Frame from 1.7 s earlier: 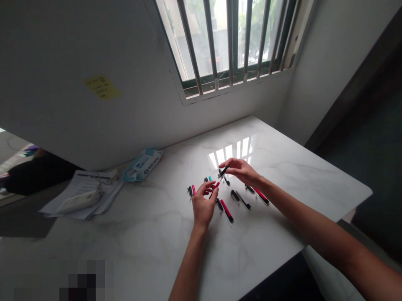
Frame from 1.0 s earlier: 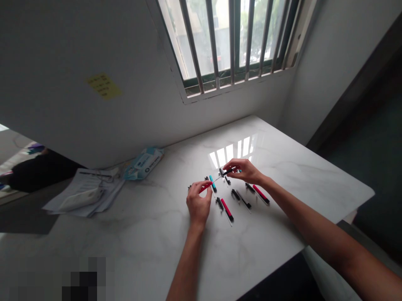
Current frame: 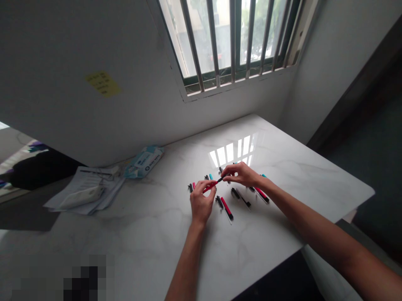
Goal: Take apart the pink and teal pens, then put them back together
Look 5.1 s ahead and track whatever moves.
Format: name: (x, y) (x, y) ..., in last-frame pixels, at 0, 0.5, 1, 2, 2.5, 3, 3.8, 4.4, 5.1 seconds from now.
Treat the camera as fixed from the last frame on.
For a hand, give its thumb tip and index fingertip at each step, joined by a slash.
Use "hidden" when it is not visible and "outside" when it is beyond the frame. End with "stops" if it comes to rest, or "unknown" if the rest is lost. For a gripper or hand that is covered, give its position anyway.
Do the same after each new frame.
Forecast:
pink pen barrel: (210, 186) (210, 186) (210, 186) (211, 186) (207, 191) (234, 149) stops
black top section of pink pen: (220, 180) (220, 180) (220, 180) (220, 180) (218, 184) (243, 152) (239, 154) stops
left hand: (214, 186)/(217, 183) (214, 186)/(217, 183) (214, 185)/(216, 182) (214, 186)/(217, 183) (212, 189)/(214, 188) (203, 189)/(205, 184) (203, 189)/(207, 185) stops
right hand: (223, 180)/(222, 179) (224, 182)/(223, 179) (223, 180)/(223, 179) (223, 179)/(224, 180) (222, 181)/(223, 184) (243, 152)/(242, 152) (240, 155)/(237, 153) (240, 172)/(228, 161) (239, 171)/(228, 162)

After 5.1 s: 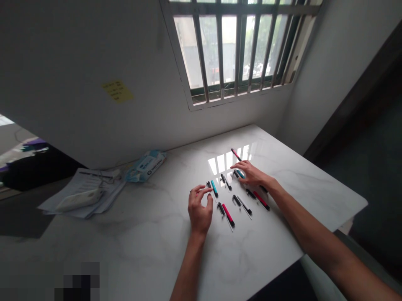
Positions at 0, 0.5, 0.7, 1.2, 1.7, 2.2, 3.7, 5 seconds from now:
teal pen barrel: (241, 174) (241, 174) (241, 174) (241, 174) (241, 174) (241, 174) (241, 174) (223, 191)
black top section of teal pen: (236, 174) (236, 173) (236, 168) (213, 190) (212, 192) (213, 192) (214, 194) (208, 188)
right hand: (241, 178)/(231, 169) (241, 178)/(230, 170) (239, 173)/(229, 164) (219, 196)/(208, 179) (234, 173)/(229, 171) (220, 190)/(218, 184) (219, 191)/(221, 193) (220, 191)/(220, 187)

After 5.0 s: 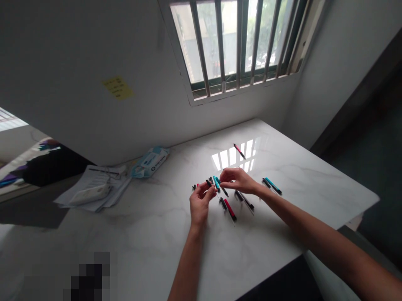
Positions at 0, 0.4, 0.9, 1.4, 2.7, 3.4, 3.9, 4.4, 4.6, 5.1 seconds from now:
teal pen barrel: (222, 186) (217, 192) (217, 193) (217, 188) (218, 188) (218, 188) (219, 188) (215, 188) (212, 186) (216, 188)
thin ink refill of teal pen: hidden hidden hidden hidden hidden (234, 162) (224, 175) (212, 178) (210, 174) (221, 180)
right hand: (221, 186)/(222, 183) (225, 179)/(223, 177) (237, 171)/(237, 172) (226, 175)/(221, 175) (228, 178)/(226, 176) (237, 164)/(237, 164) (224, 177)/(223, 175) (235, 173)/(229, 176) (235, 173)/(229, 174) (230, 169)/(231, 167)

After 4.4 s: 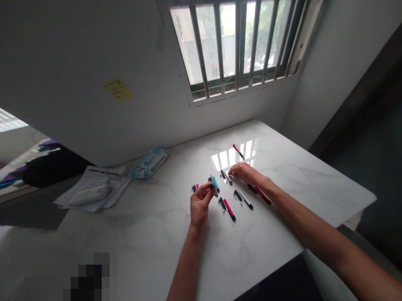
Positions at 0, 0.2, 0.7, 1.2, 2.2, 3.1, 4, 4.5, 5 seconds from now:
teal pen barrel: (214, 188) (212, 186) (216, 188) (216, 188) (206, 191) (208, 192) (212, 192) stops
black top section of teal pen: hidden hidden hidden hidden (231, 170) (229, 173) (225, 183) stops
thin ink refill of teal pen: (212, 178) (210, 175) (220, 180) (222, 179) (217, 181) (219, 183) hidden hidden hidden
right hand: (234, 173)/(229, 176) (234, 173)/(228, 174) (230, 169)/(230, 167) (227, 174)/(225, 165) (229, 173)/(225, 170) (229, 177)/(225, 175) (224, 189)/(221, 182) (225, 184)/(226, 183) (225, 184)/(227, 184)

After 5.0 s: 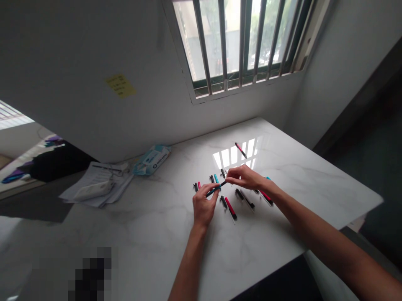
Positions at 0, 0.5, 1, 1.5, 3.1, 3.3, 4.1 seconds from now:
teal pen barrel: (214, 190) (214, 190) (217, 191) (201, 182) (242, 146) (241, 148) (237, 151)
black top section of teal pen: (224, 183) (224, 184) (224, 184) (212, 194) (246, 152) (246, 154) (243, 157)
left hand: (218, 188)/(221, 185) (219, 189)/(221, 185) (221, 191)/(222, 187) (209, 184)/(202, 183) unknown
right hand: (226, 182)/(229, 183) (226, 182)/(227, 182) (223, 178)/(230, 182) (215, 201)/(218, 197) (241, 141)/(240, 140) (243, 142)/(240, 142) (225, 177)/(215, 166)

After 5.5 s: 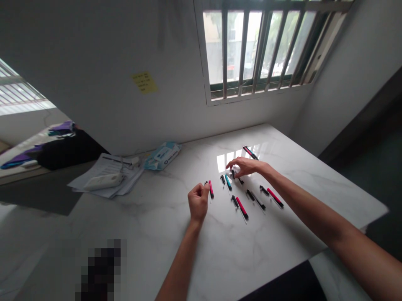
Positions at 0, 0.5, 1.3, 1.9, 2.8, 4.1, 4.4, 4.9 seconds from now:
white pen barrel with black ends: (239, 178) (239, 178) (239, 178) hidden hidden (231, 178) (220, 193) (218, 192)
black top section of white pen: (232, 173) (226, 171) (213, 185) (218, 187) (220, 190) (212, 182) stops
left hand: (208, 184)/(202, 198) (213, 183)/(209, 189) (216, 186)/(215, 185) (221, 189)/(220, 187) (224, 190)/(222, 189) (218, 186)/(215, 181) stops
right hand: (235, 178)/(226, 171) (228, 178)/(219, 168) (227, 175)/(225, 171) (224, 188)/(223, 183) (225, 187)/(228, 191) (236, 187)/(226, 167) (223, 203)/(211, 180) (238, 182)/(238, 179)

